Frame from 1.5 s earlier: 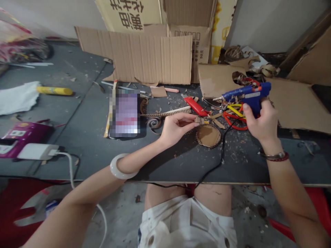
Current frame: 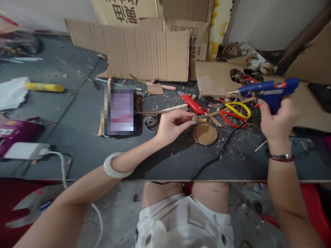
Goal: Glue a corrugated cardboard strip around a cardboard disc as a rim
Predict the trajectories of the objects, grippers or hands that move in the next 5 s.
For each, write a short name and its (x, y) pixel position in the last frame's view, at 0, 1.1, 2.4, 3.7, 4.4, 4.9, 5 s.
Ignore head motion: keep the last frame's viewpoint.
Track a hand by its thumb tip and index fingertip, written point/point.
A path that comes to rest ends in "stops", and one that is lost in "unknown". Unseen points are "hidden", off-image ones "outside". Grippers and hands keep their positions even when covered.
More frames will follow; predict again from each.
blue hot glue gun: (272, 92) (272, 120) stops
small folded cardboard piece: (197, 118) (197, 119) (199, 119) (201, 127) stops
left hand: (196, 124)/(195, 116) (197, 125)/(195, 118) (197, 126)/(194, 118) (200, 134)/(201, 127) (201, 134)/(203, 128) stops
right hand: (258, 102)/(271, 97) (260, 128)/(271, 130) (204, 121)/(201, 123) (204, 128)/(201, 131) (203, 129)/(199, 131) stops

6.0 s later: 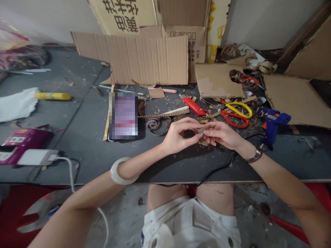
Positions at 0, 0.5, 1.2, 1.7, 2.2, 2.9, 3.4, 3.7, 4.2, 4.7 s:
left hand: (202, 136)/(206, 128) (201, 135)/(203, 124) (202, 134)/(201, 126) (201, 134)/(201, 127) (201, 132)/(202, 125) (201, 131)/(201, 127) (201, 131)/(200, 128) (202, 131)/(202, 125) (201, 131)/(201, 123) (201, 132)/(203, 128)
right hand: (203, 132)/(200, 132) (202, 133)/(200, 126) (203, 132)/(204, 127) (203, 132)/(203, 128) (204, 131)/(205, 127) (203, 132)/(204, 128) (203, 131)/(203, 128) (204, 130)/(204, 126) (205, 131)/(202, 124) (204, 134)/(202, 127)

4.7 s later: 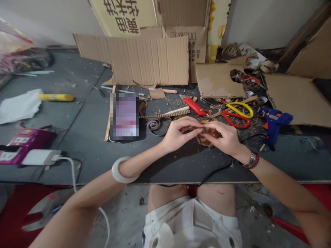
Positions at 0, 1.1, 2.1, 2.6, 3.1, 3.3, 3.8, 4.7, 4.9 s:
small folded cardboard piece: (203, 130) (200, 136) (202, 132) (201, 133) stops
left hand: (201, 132)/(203, 128) (206, 144)/(206, 131) (203, 135)/(207, 126) (205, 143)/(208, 127) (205, 144)/(206, 134) (205, 144)/(206, 135) (200, 134)/(206, 128) (205, 145)/(205, 137) (204, 143)/(205, 135)
right hand: (204, 134)/(202, 127) (203, 139)/(200, 137) (205, 134)/(201, 130) (205, 137)/(200, 132) (204, 139)/(202, 139) (204, 139)/(205, 141) (203, 137)/(201, 131) (203, 140)/(202, 140) (202, 139)/(200, 136)

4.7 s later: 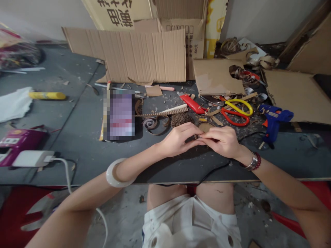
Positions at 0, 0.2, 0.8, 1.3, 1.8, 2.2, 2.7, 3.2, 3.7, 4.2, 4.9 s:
long corrugated cardboard strip: (161, 114) (161, 114) (161, 114) (161, 114) (161, 114) (161, 114) (161, 114) (162, 113) (162, 114) (162, 113) (153, 117)
left hand: (203, 145)/(204, 136) (203, 142)/(203, 134) (203, 142)/(205, 128) (203, 143)/(203, 133) (200, 135)/(203, 131) (204, 144)/(203, 135) (197, 132)/(200, 128) (172, 111)/(176, 110) (174, 111)/(177, 110) (177, 112)/(178, 112) (174, 111)/(178, 109)
right hand: (201, 139)/(201, 140) (201, 139)/(198, 135) (202, 136)/(199, 133) (202, 138)/(201, 138) (200, 140)/(197, 136) (200, 139)/(198, 138) (200, 138)/(199, 134) (202, 136)/(200, 132) stops

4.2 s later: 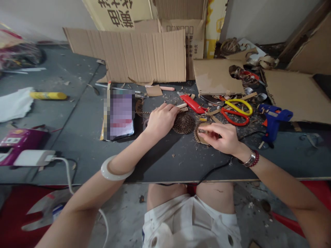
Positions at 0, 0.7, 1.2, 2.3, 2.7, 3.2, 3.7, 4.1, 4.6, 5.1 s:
small folded cardboard piece: (202, 131) (202, 131) (202, 130) (201, 129) (201, 129) (199, 134) (199, 132) (203, 124) (207, 116) (204, 122)
long corrugated cardboard strip: (162, 113) (153, 117) (158, 116) (155, 107) (160, 106) (174, 113) (174, 114) (178, 103) (175, 108) (172, 113)
left hand: (177, 112)/(178, 112) (174, 111)/(178, 109) (172, 112)/(180, 98) (169, 105)/(179, 97) (153, 94)/(161, 90) (159, 93)/(162, 99) (167, 97)/(168, 105) (189, 116)/(188, 102) (194, 121)/(194, 115) (195, 124)/(193, 118)
right hand: (201, 135)/(199, 131) (202, 135)/(200, 131) (201, 135)/(200, 130) (203, 132)/(200, 127) (201, 131)/(199, 128) (199, 138)/(197, 135) (199, 135)/(197, 134) (201, 129)/(201, 126) (207, 120)/(208, 115) (204, 127)/(204, 123)

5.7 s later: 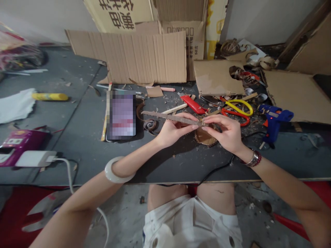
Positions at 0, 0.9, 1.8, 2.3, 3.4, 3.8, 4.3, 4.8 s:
small folded cardboard piece: (204, 124) (205, 124) (204, 127) (203, 125) (204, 126) (203, 125) (205, 129) (201, 132)
long corrugated cardboard strip: (173, 118) (176, 118) (177, 121) (176, 121) (178, 115) (187, 111) (182, 128) (175, 139)
left hand: (199, 128)/(197, 122) (199, 126)/(194, 120) (199, 130)/(196, 125) (199, 130)/(195, 124) (200, 130)/(195, 123) (192, 119)/(194, 114) (191, 121)/(200, 120) (192, 133)/(198, 140)
right hand: (204, 128)/(204, 124) (204, 128)/(203, 120) (202, 132)/(201, 125) (202, 131)/(201, 122) (201, 132)/(205, 123) (202, 132)/(204, 123) (208, 132)/(201, 127) (205, 135)/(197, 131)

